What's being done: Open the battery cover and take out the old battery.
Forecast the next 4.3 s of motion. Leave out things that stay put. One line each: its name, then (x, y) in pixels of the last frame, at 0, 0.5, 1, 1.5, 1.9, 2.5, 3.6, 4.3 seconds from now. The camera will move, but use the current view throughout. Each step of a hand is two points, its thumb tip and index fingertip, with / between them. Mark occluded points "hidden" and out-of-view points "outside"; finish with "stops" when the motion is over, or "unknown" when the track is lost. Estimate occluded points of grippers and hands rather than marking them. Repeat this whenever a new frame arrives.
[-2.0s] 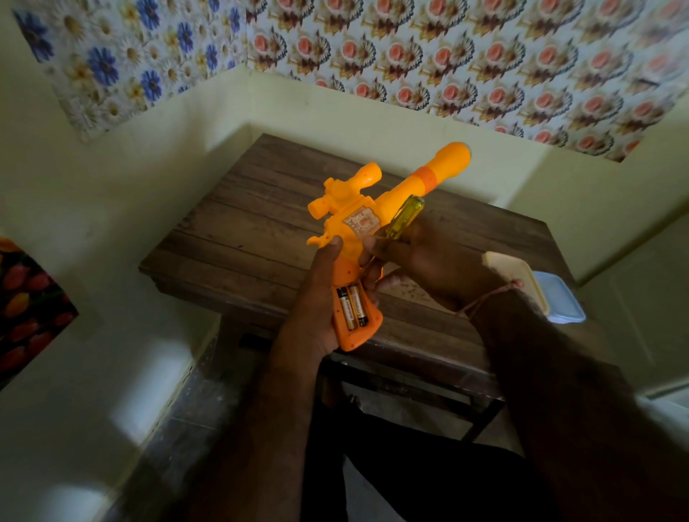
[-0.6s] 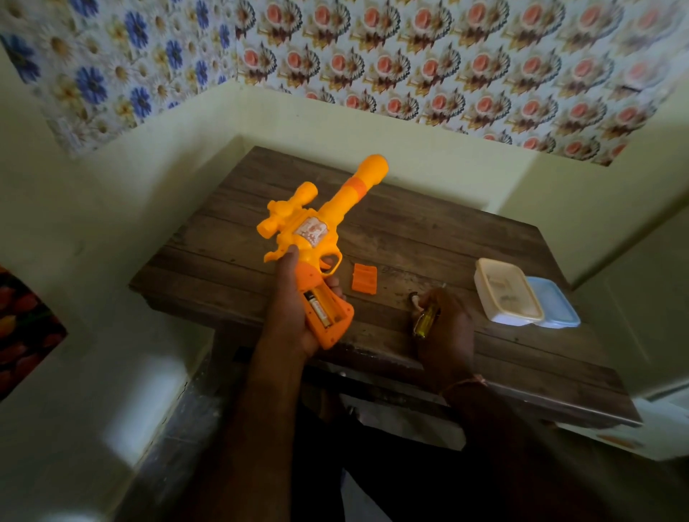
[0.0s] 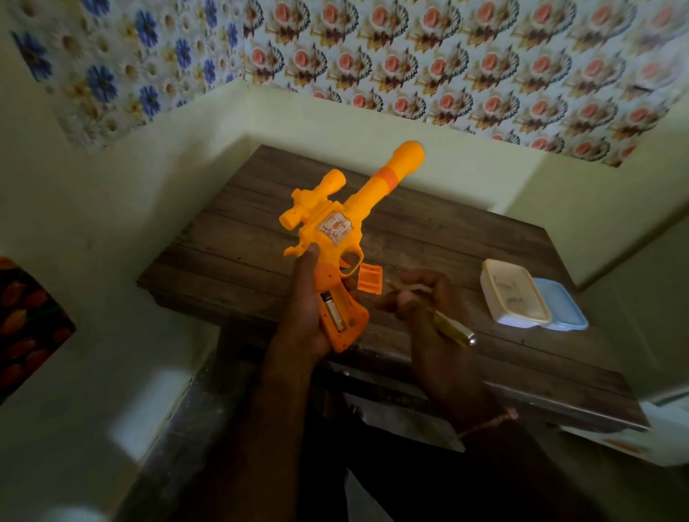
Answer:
orange toy gun: (335, 227) (344, 227) (357, 233) (360, 238) (355, 236) (321, 234) (344, 229) (364, 237)
yellow screwdriver: (441, 321) (391, 319) (394, 272) (389, 233) (394, 301) (423, 320) (397, 312) (399, 247)
copper and black AA battery: (334, 311) (338, 313) (345, 319) (356, 323) (348, 317) (405, 297) hidden (397, 298)
copper and black AA battery: hidden hidden hidden hidden hidden (322, 304) (339, 314) (350, 322)
left hand: (319, 242)/(354, 259) (324, 245)/(358, 260) (335, 252)/(381, 262) (345, 256)/(378, 273) (337, 251)/(375, 268) (306, 249)/(343, 263) (331, 244)/(362, 267) (345, 257)/(374, 264)
right hand: (403, 290)/(398, 283) (354, 315)/(352, 299) (356, 278)/(352, 285) (364, 236)/(369, 277) (363, 287)/(352, 269) (406, 312)/(408, 295) (358, 304)/(356, 297) (362, 257)/(363, 276)

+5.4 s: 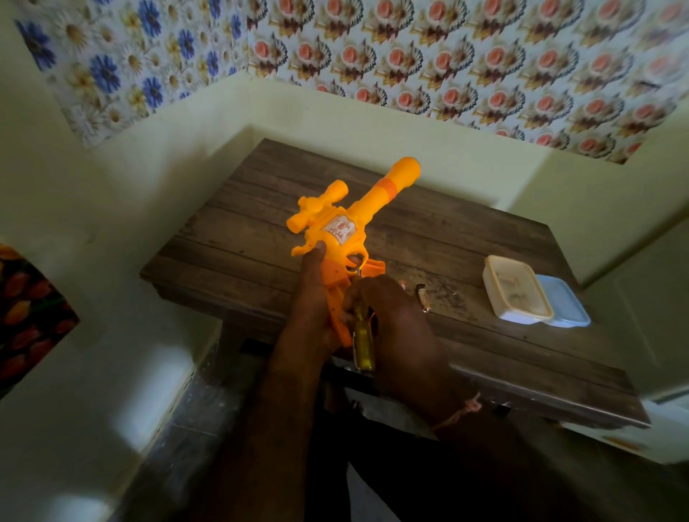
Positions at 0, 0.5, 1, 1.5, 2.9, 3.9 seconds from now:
orange toy gun: (340, 229) (327, 226) (328, 222) (295, 221) (255, 228) (255, 228)
yellow screwdriver: (363, 336) (438, 307) (415, 308) (350, 301) (349, 286) hidden
left hand: (322, 242)/(370, 261) (313, 240)/(349, 255) (314, 238)/(349, 251) (290, 236)/(326, 252) (304, 215)/(325, 226) (368, 233)/(391, 247)
right hand: (340, 327)/(340, 310) (427, 302)/(431, 291) (407, 303)/(419, 289) (315, 313)/(333, 274) (349, 290)/(342, 252) (488, 295)/(502, 272)

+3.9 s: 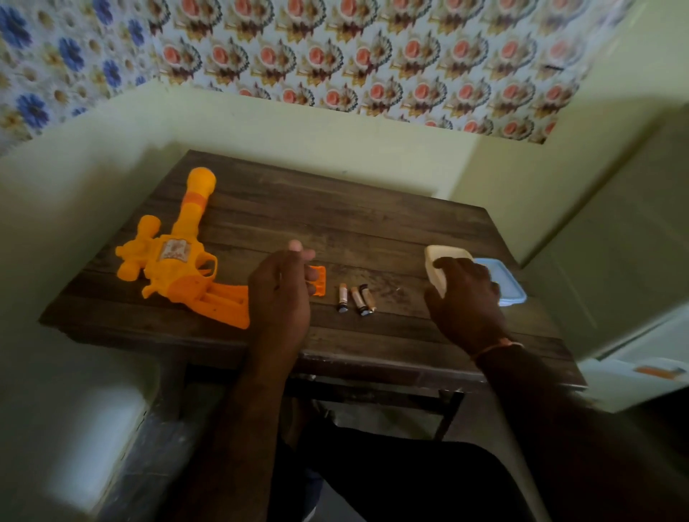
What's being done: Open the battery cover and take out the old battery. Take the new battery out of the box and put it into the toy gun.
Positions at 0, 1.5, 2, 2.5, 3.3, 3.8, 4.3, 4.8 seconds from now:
small pale plastic box: (498, 287) (329, 310) (295, 337) (323, 332) (352, 330) (348, 331) (301, 315) (304, 310)
blue plastic lid: (500, 281) (328, 302) (295, 330) (347, 302) (378, 369) (355, 363) (333, 357) (311, 351)
left hand: (289, 242)/(315, 254) (280, 266)/(334, 292) unknown
right hand: (426, 287)/(437, 261) (312, 353)/(323, 304) (303, 358)/(299, 331) (383, 298)/(357, 312) (383, 342)/(385, 319) (342, 351)/(364, 330) (369, 294)/(371, 292) (332, 306)/(344, 295)

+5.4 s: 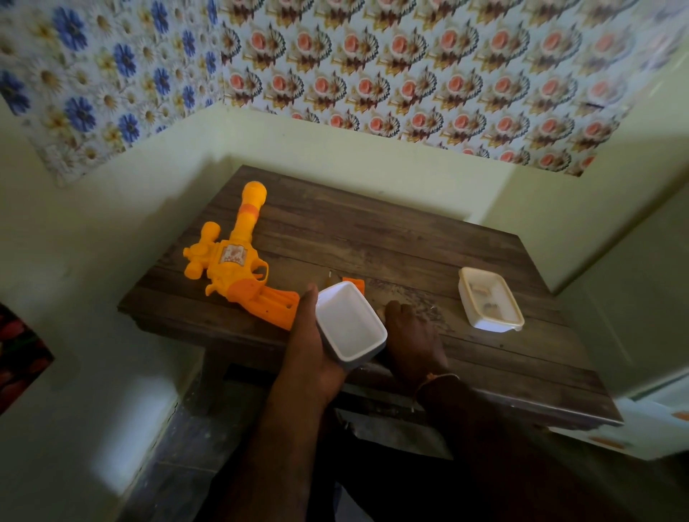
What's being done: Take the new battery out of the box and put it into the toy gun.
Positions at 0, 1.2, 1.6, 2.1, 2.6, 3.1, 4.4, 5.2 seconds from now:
copper and black AA battery: hidden (348, 320) (347, 320) (366, 317) (387, 307) (386, 315) hidden hidden
copper and black AA battery: hidden (360, 337) (353, 333) (363, 348) (385, 328) (382, 341) hidden hidden
copper and black AA battery: hidden (359, 345) (356, 343) (351, 326) (372, 314) (373, 324) hidden hidden
small pale plastic box: (350, 322) (360, 323) (356, 318) (365, 324) (386, 313) (390, 325) (384, 337) (386, 334)
blue plastic lid: (361, 361) (362, 358) (345, 353) (365, 369) (354, 325) (365, 312) (384, 330) (386, 329)
left hand: (320, 288)/(348, 297) (330, 290)/(355, 302) (323, 287)/(357, 304) (340, 284)/(383, 300) (354, 294)/(387, 301) (365, 277)/(370, 286) (363, 295)/(373, 321) (365, 293)/(377, 311)
right hand: (372, 328)/(384, 313) (387, 290)/(384, 293) (357, 345)/(364, 338) (357, 318)/(362, 294) (409, 302)/(407, 293) (404, 316)/(409, 309) (402, 316)/(385, 322) (400, 313)/(379, 331)

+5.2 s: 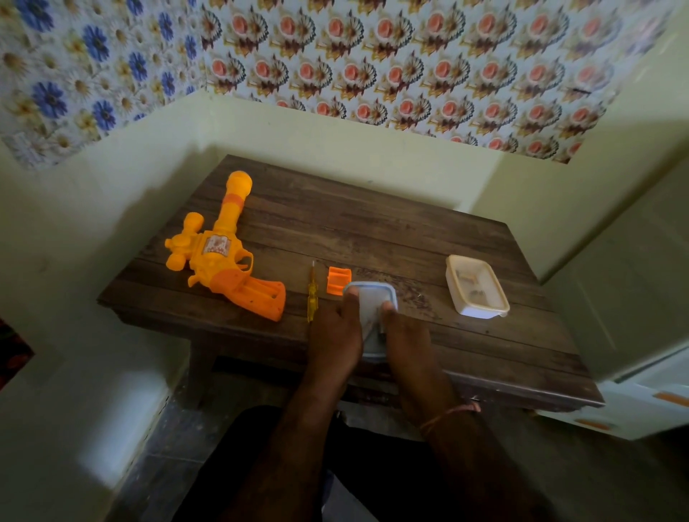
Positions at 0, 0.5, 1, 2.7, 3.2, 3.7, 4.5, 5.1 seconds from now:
small pale plastic box: (371, 322) (410, 262) stops
blue plastic lid: (371, 316) (410, 255) stops
larger white plastic box: (476, 291) (476, 291) (476, 291) (357, 319) (356, 317) (356, 315) (364, 317) (377, 321)
translucent beige lid: (478, 284) (478, 284) (478, 284) (356, 310) (407, 305) (445, 302) (419, 322) (486, 303)
left hand: (349, 281)/(362, 299) (338, 279)/(359, 292) (331, 266)/(350, 263) unknown
right hand: (385, 301)/(364, 319) (419, 258)/(417, 267) (422, 257)/(427, 266) (326, 354)/(344, 317) unknown

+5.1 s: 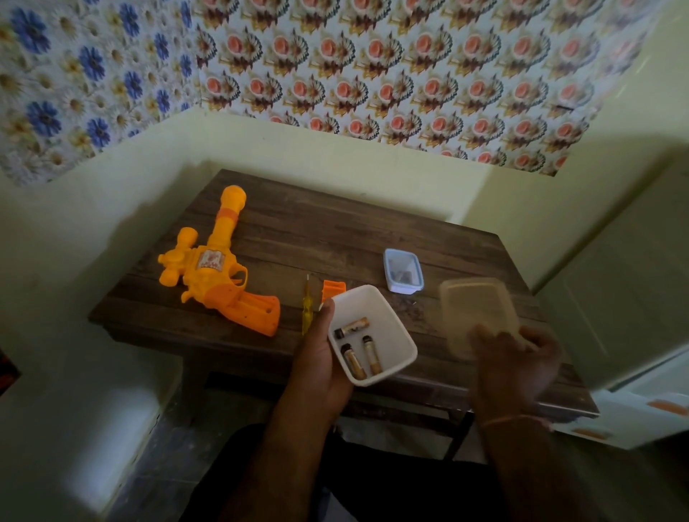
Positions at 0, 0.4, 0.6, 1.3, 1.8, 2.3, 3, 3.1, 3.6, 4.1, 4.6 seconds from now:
larger white plastic box: (371, 335) (362, 327) (365, 327) (368, 338) (370, 329) (368, 326) (368, 320) (367, 320) (393, 328) (452, 287) (451, 281)
translucent beige lid: (479, 315) (496, 303) (491, 303) stops
bunch of three AA batteries: (358, 349) (348, 336) (351, 336) (365, 356) (362, 350) (355, 347) (348, 347) (354, 345) (401, 375) (468, 300) (448, 300)
left hand: (337, 302)/(361, 304) (326, 300)/(351, 296) (327, 297)/(356, 295) (343, 302)/(371, 308) (339, 299)/(364, 305) (336, 297)/(356, 304) (335, 302)/(356, 312) (337, 300)/(359, 312) (343, 298)/(361, 302) (345, 291)/(354, 293) (341, 290)/(354, 295)
right hand: (473, 326)/(508, 324) (507, 319)/(516, 308) (500, 315)/(512, 308) (362, 339)/(351, 313) (357, 349)/(355, 318) (349, 348)/(342, 335) (331, 346)/(345, 345) (341, 347)/(351, 349) (393, 394)/(390, 365) (457, 299)/(456, 303) (446, 301)/(445, 296)

